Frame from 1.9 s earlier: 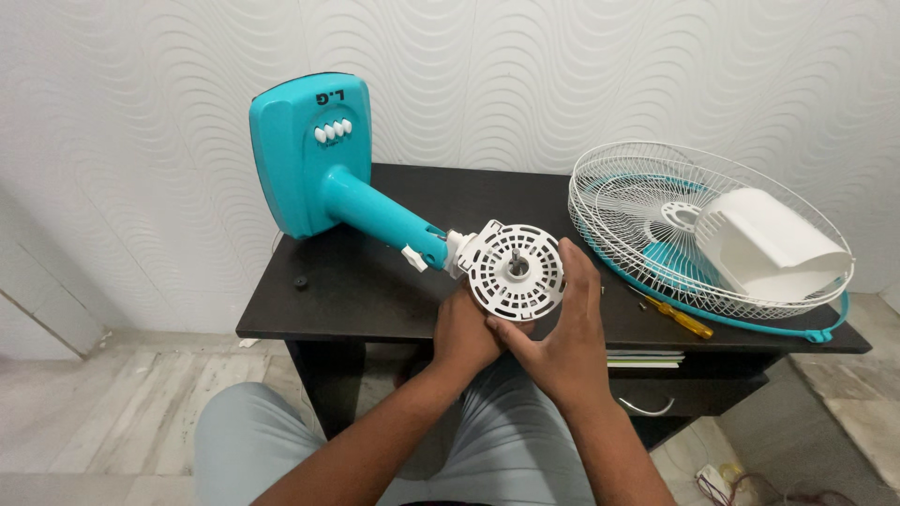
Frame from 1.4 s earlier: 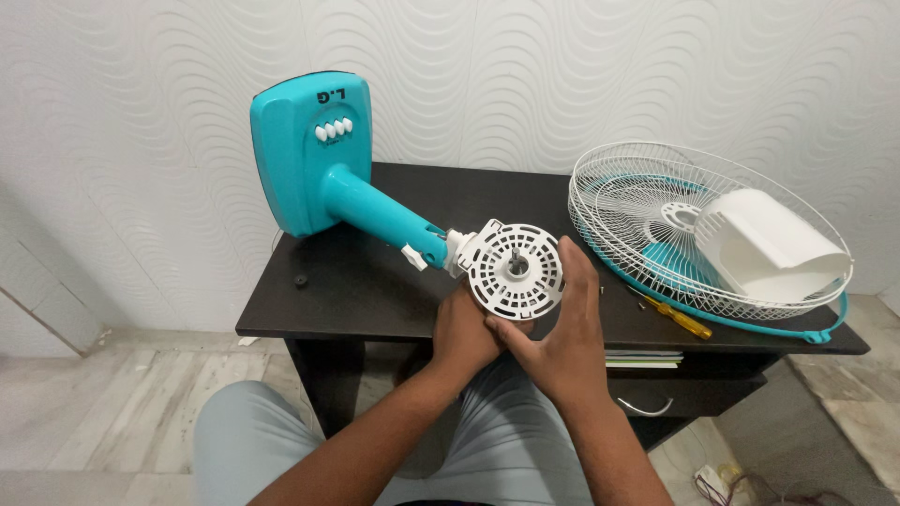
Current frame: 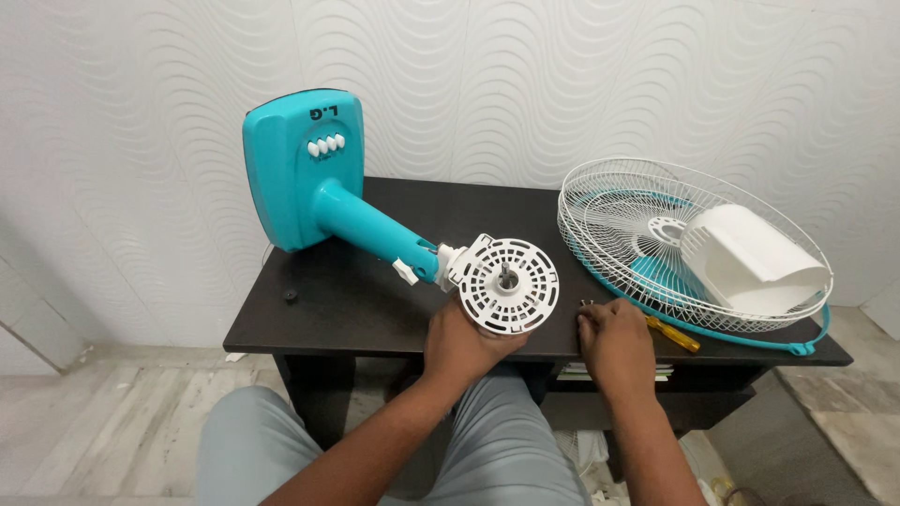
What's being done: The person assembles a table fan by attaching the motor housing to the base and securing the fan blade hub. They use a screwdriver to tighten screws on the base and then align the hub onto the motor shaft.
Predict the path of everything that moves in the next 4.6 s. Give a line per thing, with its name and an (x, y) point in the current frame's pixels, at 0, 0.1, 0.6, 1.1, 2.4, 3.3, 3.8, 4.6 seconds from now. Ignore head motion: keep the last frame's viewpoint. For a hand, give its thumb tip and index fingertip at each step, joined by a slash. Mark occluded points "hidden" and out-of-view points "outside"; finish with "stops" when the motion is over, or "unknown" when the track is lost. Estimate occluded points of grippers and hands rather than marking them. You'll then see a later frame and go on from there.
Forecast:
small metal screw: hidden hidden (587, 329) (584, 324) (534, 288) (537, 287) (537, 283) (533, 271)
right hand: (582, 320)/(583, 311) (584, 322)/(586, 315) (593, 330)/(589, 324) (586, 323)/(588, 304) (542, 300)/(547, 264) (537, 285)/(546, 282) (540, 293)/(540, 275) (534, 275)/(544, 271)

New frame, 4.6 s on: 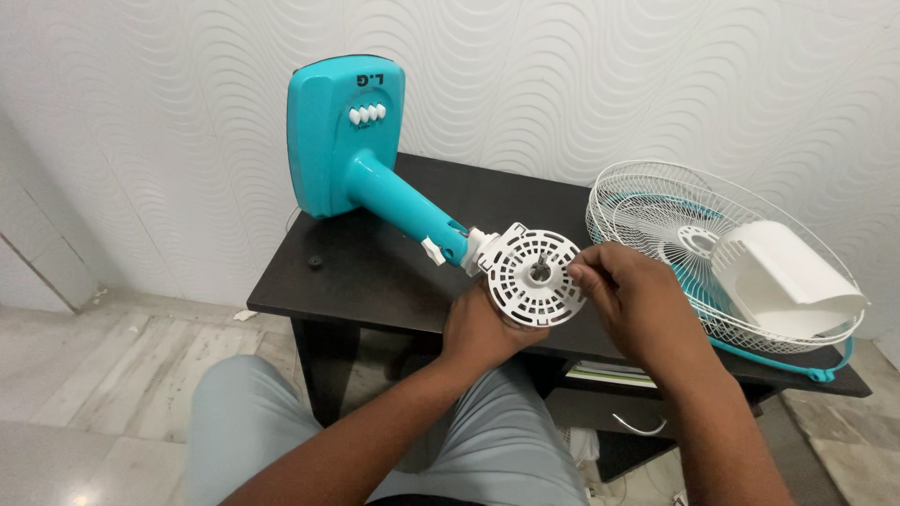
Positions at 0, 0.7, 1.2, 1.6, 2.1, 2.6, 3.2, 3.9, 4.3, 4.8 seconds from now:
small metal screw: (570, 268) (568, 274) (564, 284) (558, 288) stops
right hand: (572, 273)/(580, 270) (576, 281)/(572, 269) (571, 292)/(572, 278) (563, 296)/(569, 285) (557, 298)/(563, 286) (553, 296)/(563, 287) (558, 300)/(562, 287) (554, 299)/(571, 295) (555, 304)/(560, 284) (558, 300)/(562, 289)

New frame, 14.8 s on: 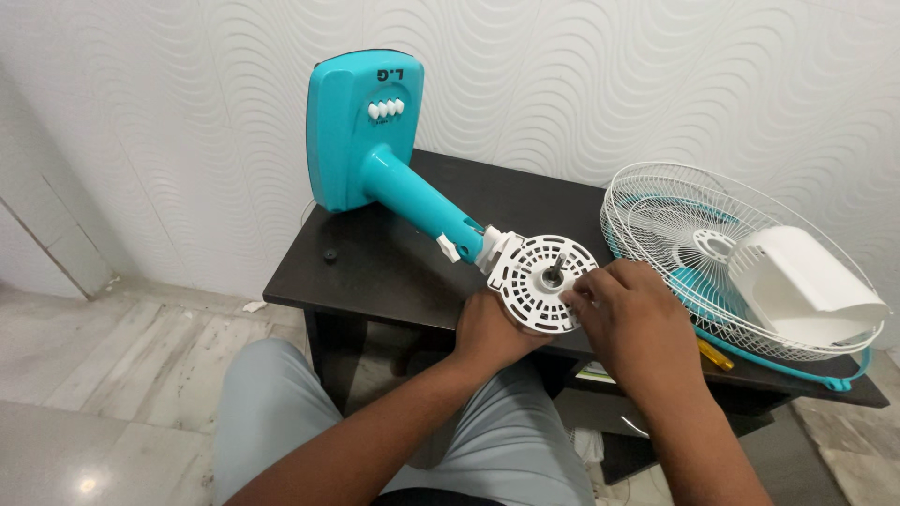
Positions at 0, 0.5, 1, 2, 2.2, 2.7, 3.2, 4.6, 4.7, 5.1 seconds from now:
left hand: (561, 326)/(542, 294) (561, 327)/(542, 297) (564, 327)/(543, 293) (560, 327)/(542, 297) (562, 325)/(543, 298) (562, 325)/(542, 294) (563, 325)/(541, 290) (567, 332)/(539, 299) (575, 333)/(538, 295) (352, 373)/(343, 369)
right hand: (568, 300)/(584, 293) (575, 301)/(582, 292) (576, 302)/(583, 284) (573, 304)/(583, 289) (569, 294)/(586, 289) (568, 298)/(586, 290) (571, 301)/(582, 292) (593, 281)/(573, 273) (594, 276)/(571, 271) (594, 270)/(569, 273)

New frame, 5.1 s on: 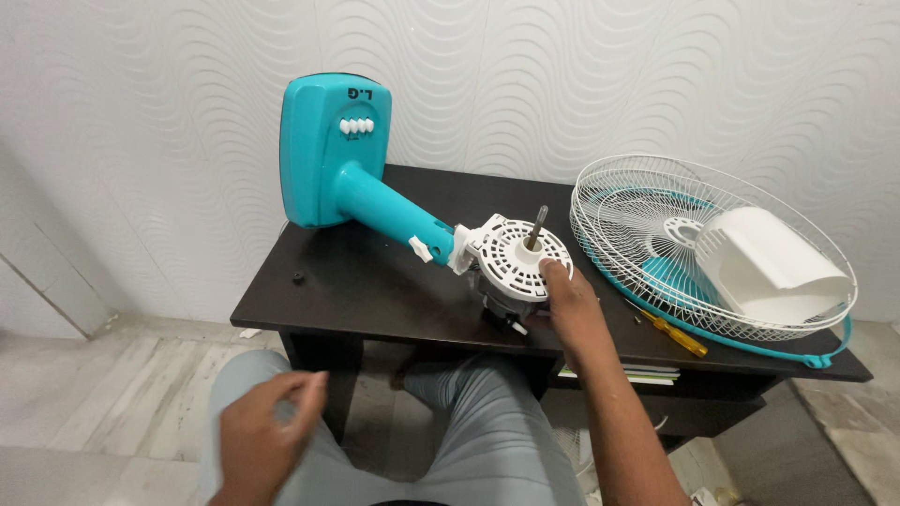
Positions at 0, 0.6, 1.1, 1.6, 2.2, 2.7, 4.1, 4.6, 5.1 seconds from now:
teal fan stand with motor: (390, 211) (383, 216) (384, 215) (385, 216) (380, 212) (370, 213) (348, 233) stops
left hand: (322, 383)/(313, 380) (261, 418)/(245, 409) (261, 418)/(241, 399) (270, 407)/(243, 380) (361, 344)/(342, 268) (452, 314)/(468, 231) (448, 308)/(444, 277) (447, 305)/(445, 275) (451, 312)/(440, 275)
right hand: (549, 262)/(529, 268) (543, 264)/(526, 267) (544, 263)/(528, 261) (546, 266)/(530, 264) (534, 267)/(530, 259) (530, 276)/(531, 263) (529, 298)/(541, 290) (669, 356)/(688, 339) (672, 344)/(681, 324)

